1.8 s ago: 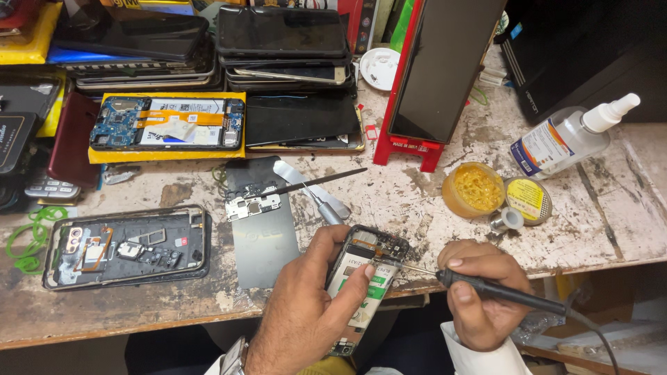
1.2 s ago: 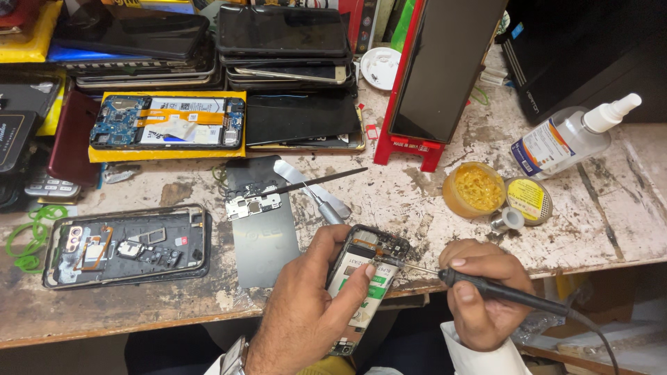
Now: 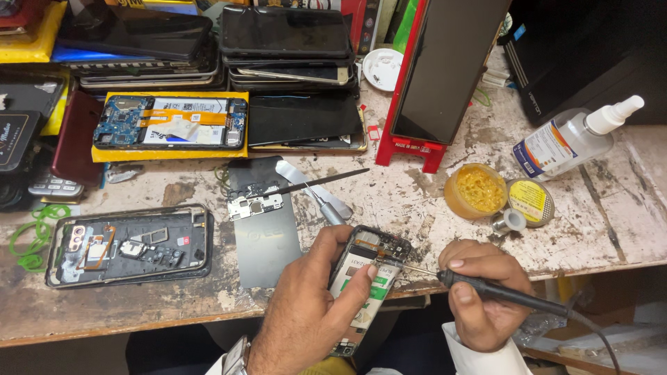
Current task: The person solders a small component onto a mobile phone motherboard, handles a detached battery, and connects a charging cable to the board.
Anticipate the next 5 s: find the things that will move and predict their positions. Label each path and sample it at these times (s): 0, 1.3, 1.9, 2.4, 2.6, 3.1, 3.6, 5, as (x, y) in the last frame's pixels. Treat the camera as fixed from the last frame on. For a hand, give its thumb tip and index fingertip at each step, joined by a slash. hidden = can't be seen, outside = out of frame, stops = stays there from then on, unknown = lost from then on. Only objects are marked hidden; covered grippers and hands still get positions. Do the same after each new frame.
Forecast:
opened phone with white and green battery: (364, 291) (359, 294) (358, 300) (357, 301) stops
black-handled soldering iron: (486, 289) (477, 288) (480, 298) stops
left hand: (368, 269)/(356, 232) (367, 272)/(357, 238) (369, 280)/(351, 242) (368, 282)/(349, 242) stops

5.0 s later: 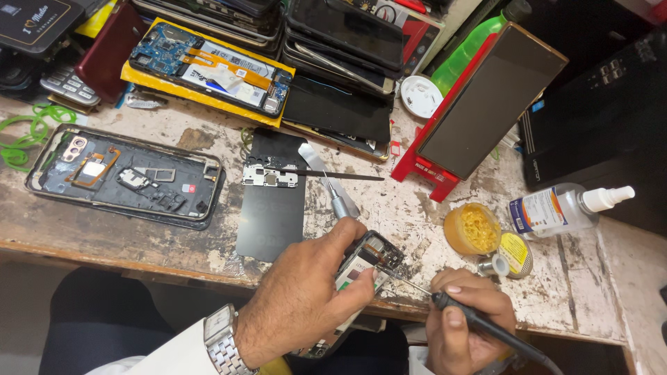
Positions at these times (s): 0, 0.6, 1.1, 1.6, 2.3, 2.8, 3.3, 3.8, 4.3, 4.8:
opened phone with white and green battery: (352, 294) (352, 294) (351, 292) (356, 278) (343, 280) (345, 282) (343, 278) (347, 250) (342, 232) (338, 226)
black-handled soldering iron: (472, 316) (474, 318) (500, 317) (509, 321) (504, 316) (505, 317) (505, 315) (503, 329) (459, 348) (418, 350)
left hand: (369, 277)/(361, 237) (370, 276)/(360, 236) (367, 266)/(355, 235) (354, 246)/(335, 221) (350, 249)/(345, 214) (352, 250)/(354, 197) (343, 247)/(339, 200) (326, 225)/(313, 184) (326, 227)/(306, 179) (324, 230)/(304, 186)
right hand: (454, 308)/(459, 297) (454, 310)/(462, 296) (489, 310)/(489, 299) (500, 317)/(513, 306) (497, 312)/(509, 305) (495, 311)/(507, 302) (493, 309)/(505, 298) (491, 323)/(503, 306) outside/(460, 325) outside/(412, 332)

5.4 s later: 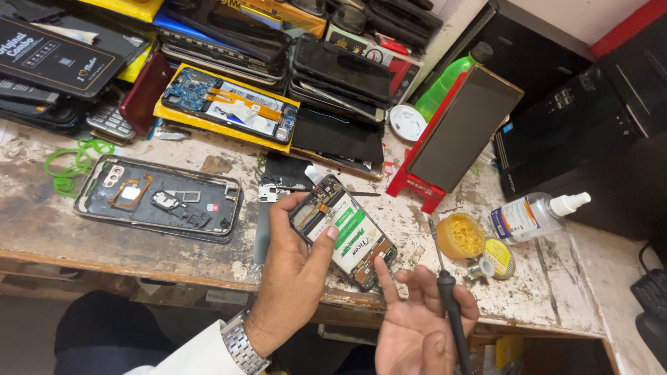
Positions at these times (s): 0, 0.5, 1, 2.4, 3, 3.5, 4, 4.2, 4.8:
opened phone with white and green battery: (343, 231) (345, 232) (342, 233) (352, 299) (359, 295) stops
black-handled soldering iron: (452, 309) (416, 329) (445, 307) (468, 282) (465, 288) stops
left hand: (331, 232)/(311, 199) (333, 235)/(313, 200) (330, 235)/(311, 199) (363, 271)/(371, 237) (366, 276)/(375, 242) (365, 276)/(374, 243) (366, 278)/(373, 244) (367, 277)/(374, 244) (368, 276)/(374, 237)
right hand: (440, 329)/(457, 286) (390, 364)/(410, 316) (438, 332)/(451, 286) (458, 284)/(452, 267) (443, 287)/(440, 273) stops

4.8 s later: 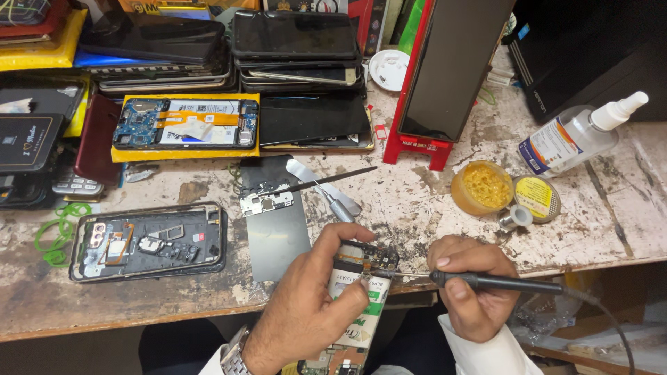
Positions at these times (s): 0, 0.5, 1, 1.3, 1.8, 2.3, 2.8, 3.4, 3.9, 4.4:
opened phone with white and green battery: (352, 307) (355, 293) (356, 294) (355, 293) (355, 297) (351, 299) stops
black-handled soldering iron: (479, 281) (485, 285) (476, 289) (475, 287) (473, 290) (470, 293) (469, 294) (470, 294) (469, 299) (473, 299)
left hand: (361, 286)/(365, 237) (360, 290)/(355, 227) (358, 293)/(360, 230) (357, 292)/(359, 231) (356, 295)/(359, 234) (358, 294)/(356, 235) (357, 294)/(357, 238) (356, 292)/(357, 239) stops
right hand: (451, 284)/(448, 265) (470, 290)/(469, 272) (459, 291)/(458, 276) (456, 290)/(455, 275) (452, 292)/(452, 276) (451, 294)/(452, 276) (448, 296)/(448, 277) (446, 296)/(448, 280) (448, 298)/(447, 284) (453, 302)/(451, 284)

